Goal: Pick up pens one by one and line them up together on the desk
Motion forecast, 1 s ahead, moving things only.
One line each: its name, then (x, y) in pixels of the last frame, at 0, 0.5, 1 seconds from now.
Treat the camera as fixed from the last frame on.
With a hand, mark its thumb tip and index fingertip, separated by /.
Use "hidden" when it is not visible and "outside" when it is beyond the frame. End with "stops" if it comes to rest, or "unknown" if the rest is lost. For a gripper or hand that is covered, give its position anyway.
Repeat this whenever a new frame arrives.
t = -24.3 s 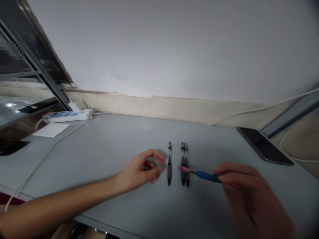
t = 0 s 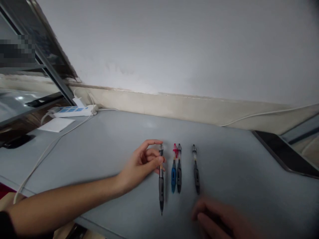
black-grip retractable pen: (161, 178) (165, 165) (171, 165)
left hand: (165, 157)/(162, 143) (162, 156)/(160, 137) (163, 185)/(173, 176)

